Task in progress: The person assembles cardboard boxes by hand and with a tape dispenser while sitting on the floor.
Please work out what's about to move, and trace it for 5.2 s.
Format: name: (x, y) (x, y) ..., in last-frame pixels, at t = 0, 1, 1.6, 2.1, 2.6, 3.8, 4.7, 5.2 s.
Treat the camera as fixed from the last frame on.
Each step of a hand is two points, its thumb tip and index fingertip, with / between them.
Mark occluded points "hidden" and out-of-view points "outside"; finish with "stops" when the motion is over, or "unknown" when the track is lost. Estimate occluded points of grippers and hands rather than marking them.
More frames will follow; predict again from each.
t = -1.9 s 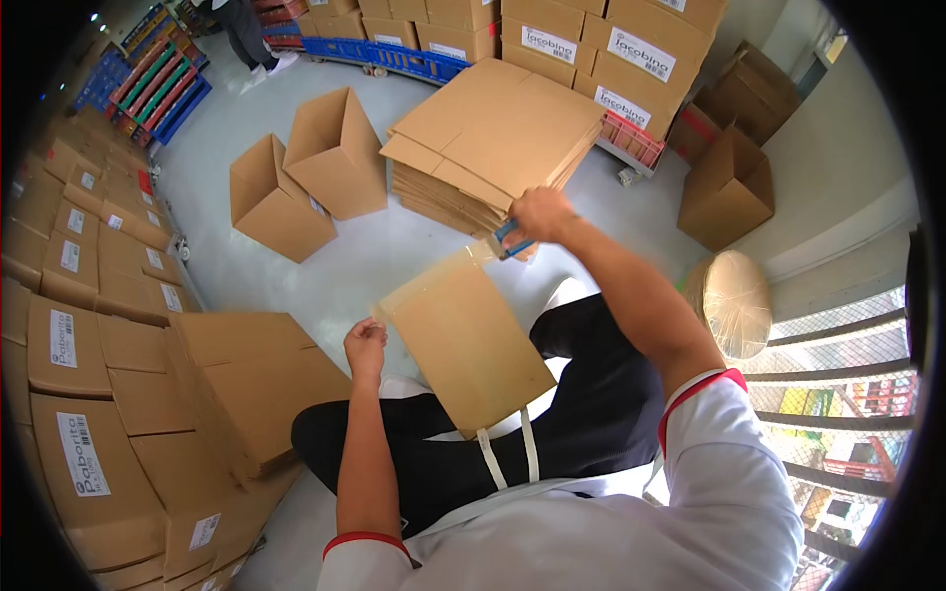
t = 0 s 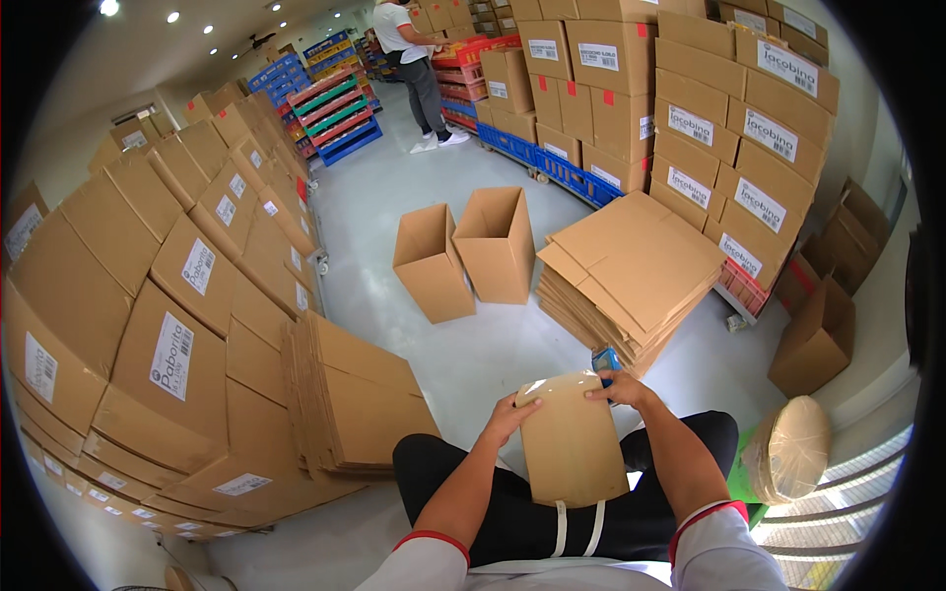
blue tape dispenser: (605, 365) (630, 361) (613, 353) (587, 362) (490, 383) (666, 295) (638, 308) (589, 368)
brown cardboard box: (572, 440) (586, 444) (576, 442) (574, 455) (571, 458) (559, 418) (574, 440) (570, 447)
left hand: (539, 397)/(537, 392) (534, 391)/(543, 386) (534, 388)/(525, 391) (552, 403)/(530, 404) (550, 413)/(542, 408) (570, 394)/(542, 378) (544, 414)/(529, 397) (533, 358)/(560, 368)
right hand: (584, 398)/(589, 384) (601, 375)/(601, 375) (593, 356)/(621, 342) (583, 351)/(589, 359) (493, 389)/(497, 375) (663, 302)/(665, 295) (631, 315)/(634, 307) (590, 372)/(592, 356)

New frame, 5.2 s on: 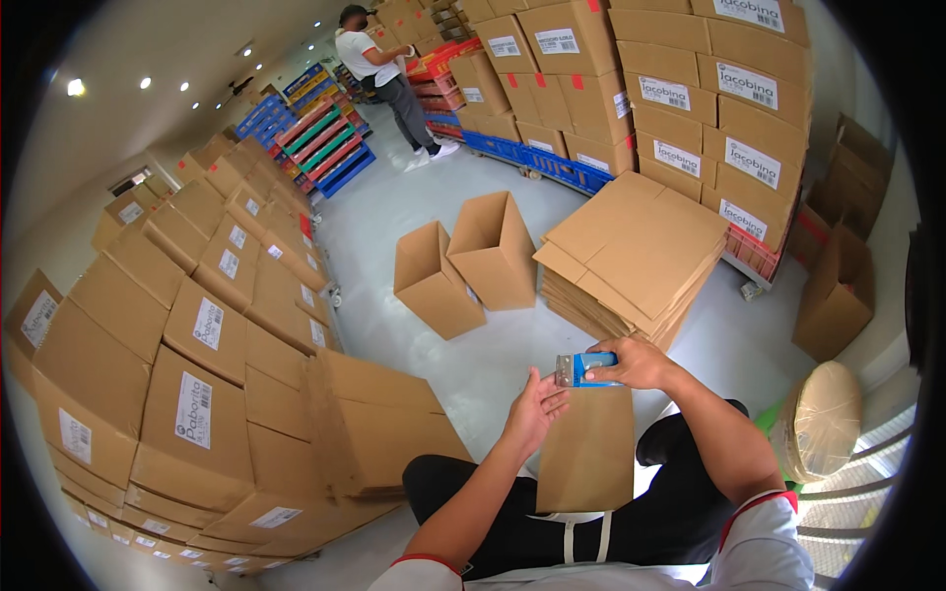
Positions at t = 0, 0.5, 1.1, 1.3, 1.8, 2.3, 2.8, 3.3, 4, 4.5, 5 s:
blue tape dispenser: (588, 369) (618, 347) (677, 361) (680, 360) (677, 361) (670, 361) (677, 353) (647, 378) (646, 353) (643, 361) (641, 340)
left hand: (531, 366)/(563, 372) (534, 356)/(537, 357) (529, 379)/(527, 381) (530, 382)/(528, 382) (528, 385)/(526, 384) (528, 387)/(527, 387) (538, 383)/(543, 386) (547, 387)/(556, 390) (564, 386)/(561, 384) (559, 388)/(563, 391) (574, 405)/(555, 401)
right hand: (587, 374)/(592, 356) (622, 353)/(630, 336) (677, 366)/(689, 340) (680, 365)/(691, 338) (678, 367)/(687, 341) (668, 368)/(679, 343) (673, 353)/(688, 346) (635, 373)/(655, 372) (614, 382)/(625, 370) (613, 376)/(618, 382) (635, 340)/(651, 321)

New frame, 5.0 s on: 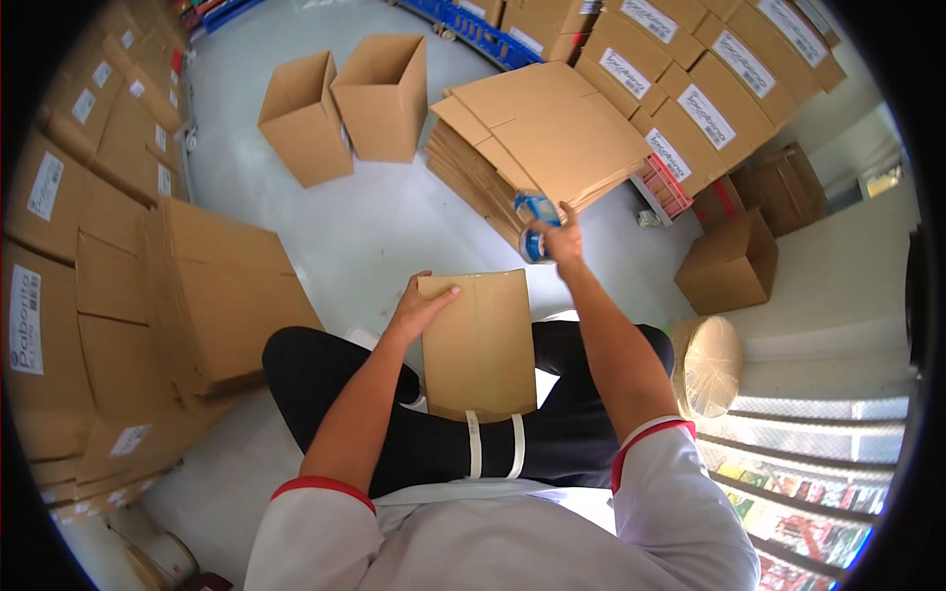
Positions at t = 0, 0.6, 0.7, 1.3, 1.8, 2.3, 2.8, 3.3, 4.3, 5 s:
blue tape dispenser: (537, 225) (372, 249) (410, 259) (532, 246) (567, 226) (573, 218) (581, 222) (576, 223) (537, 228) (577, 206)
brown cardboard box: (477, 344) (477, 363) (482, 362) (463, 336) (433, 216) (465, 221) (405, 244) (327, 214) (379, 115) (379, 115)
brown cardboard box: (236, 287) (236, 287) (236, 287) (236, 287) (236, 287) (236, 287) (236, 287) (236, 287) (236, 277) (244, 257)
left hand: (455, 281)/(428, 272) (471, 305)/(450, 276) (471, 312)/(451, 278) (405, 257)/(436, 273) (299, 247)/(331, 226) (458, 314)/(452, 274) (425, 297)/(425, 278) (284, 257)/(283, 252) (204, 272)/(178, 245) (246, 261)/(224, 247)
right hand: (532, 223)/(551, 208) (393, 251)/(397, 232) (426, 275)/(426, 241) (542, 245)/(549, 244) (583, 225)/(577, 225) (589, 219)/(580, 204) (596, 222)/(591, 208) (588, 230)/(585, 210) (534, 251)/(542, 214) (625, 227)/(596, 196)

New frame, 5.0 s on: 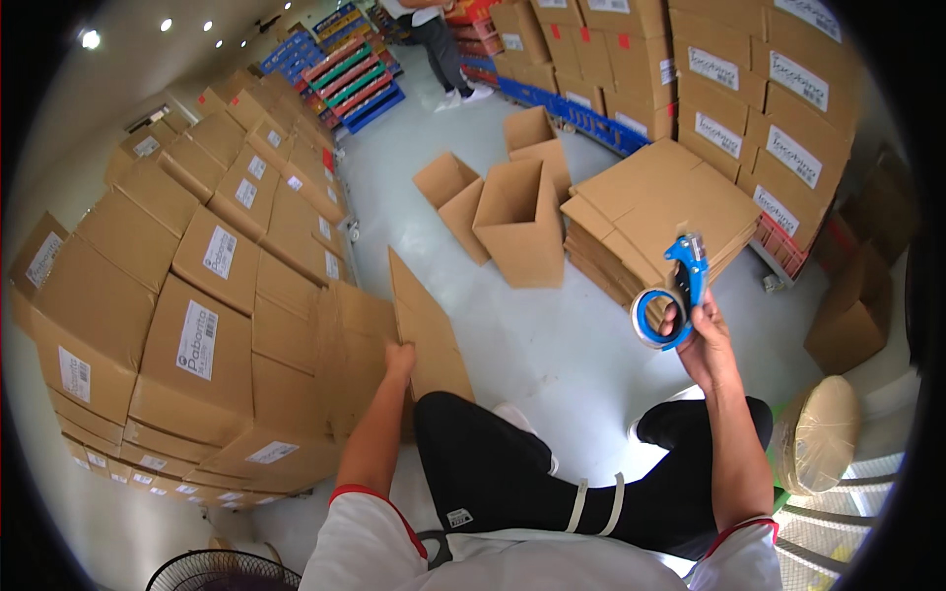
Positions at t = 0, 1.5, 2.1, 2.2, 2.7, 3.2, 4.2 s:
blue tape dispenser: (676, 293) (611, 353) (592, 332) (588, 342) (649, 312) (639, 315) (627, 342)
brown cardboard box: (427, 332) (572, 348) (539, 337) (542, 337) (594, 346) (568, 336) (557, 375)
left hand: (428, 337)/(409, 323) (513, 298)/(484, 293) (502, 322)/(483, 294) (503, 322)/(487, 289) (534, 388)/(532, 343) (580, 370)/(555, 378) (577, 402)/(565, 337)
right hand: (711, 305)/(695, 281) (583, 381)/(589, 374) (582, 377)/(571, 357) (580, 379)/(567, 361) (625, 346)/(627, 313) (617, 356)/(618, 318) (594, 361)/(606, 352)

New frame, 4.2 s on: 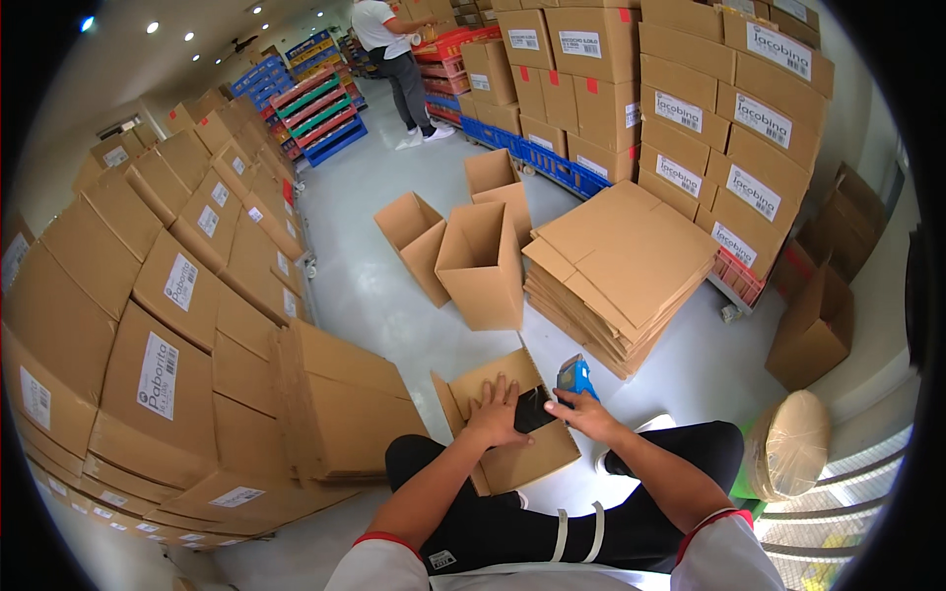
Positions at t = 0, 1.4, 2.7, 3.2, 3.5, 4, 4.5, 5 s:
blue tape dispenser: (575, 380) (603, 344) (617, 358) (575, 340) (567, 381) (572, 380) (532, 388) (492, 398)
brown cardboard box: (507, 418) (522, 409) (537, 402) stops
left hand: (528, 442)/(510, 380) (480, 377)/(459, 372) (549, 404)/(539, 377) (551, 403)/(539, 378) (553, 405)/(542, 382) (533, 383)/(534, 380) (491, 391)/(488, 396) (464, 395)/(467, 402)
right hand: (545, 402)/(553, 391) (590, 364)/(583, 356) (606, 358)/(616, 338) (576, 327)/(579, 333) (565, 379)/(574, 373) (569, 376)/(575, 373) (524, 390)/(547, 374) (483, 399)/(513, 387)

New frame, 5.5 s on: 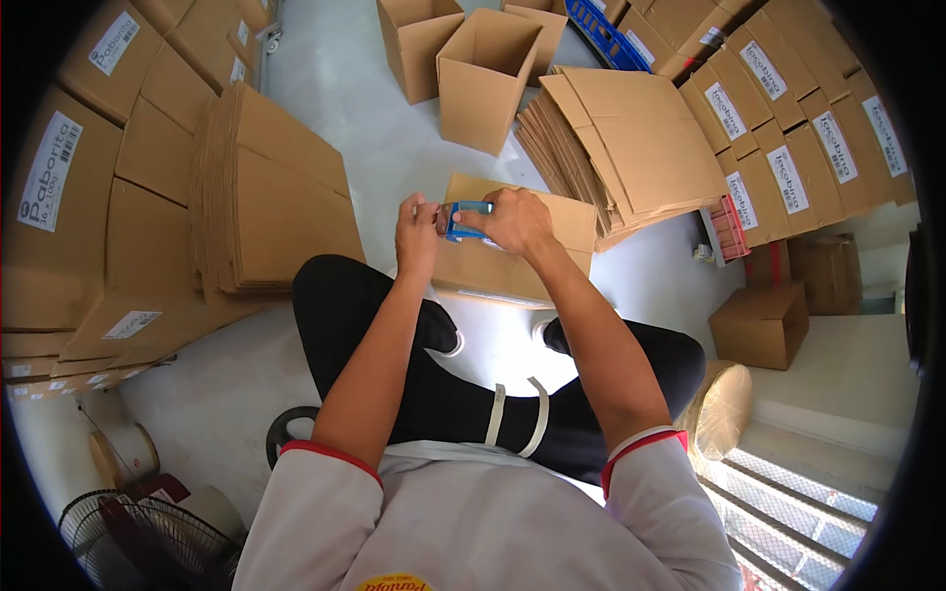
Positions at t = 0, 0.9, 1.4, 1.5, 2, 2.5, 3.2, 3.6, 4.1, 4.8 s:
blue tape dispenser: (466, 220) (472, 224) (618, 264) (597, 262) (576, 262) (603, 260) (598, 252) (600, 255) (601, 253) (606, 236)
brown cardboard box: (514, 241) (515, 245) (523, 244) (524, 247) (516, 245) (521, 302) (522, 296) (531, 299) stops
left hand: (421, 198)/(420, 197) (433, 262)/(457, 188) (429, 258)/(456, 183) (432, 261)/(460, 190) (536, 291)/(570, 260) (562, 269)/(538, 237) (481, 241)/(465, 206) (457, 205)/(450, 203) (470, 215)/(463, 213) (472, 214)/(463, 210)
right hand: (459, 219)/(493, 217) (466, 224)/(498, 211) (616, 267)/(631, 253) (600, 267)/(620, 258) (576, 265)/(593, 253) (600, 267)/(613, 258) (595, 258)/(616, 254) (597, 261)/(619, 254) (599, 260)/(621, 254) (606, 249)/(622, 234)

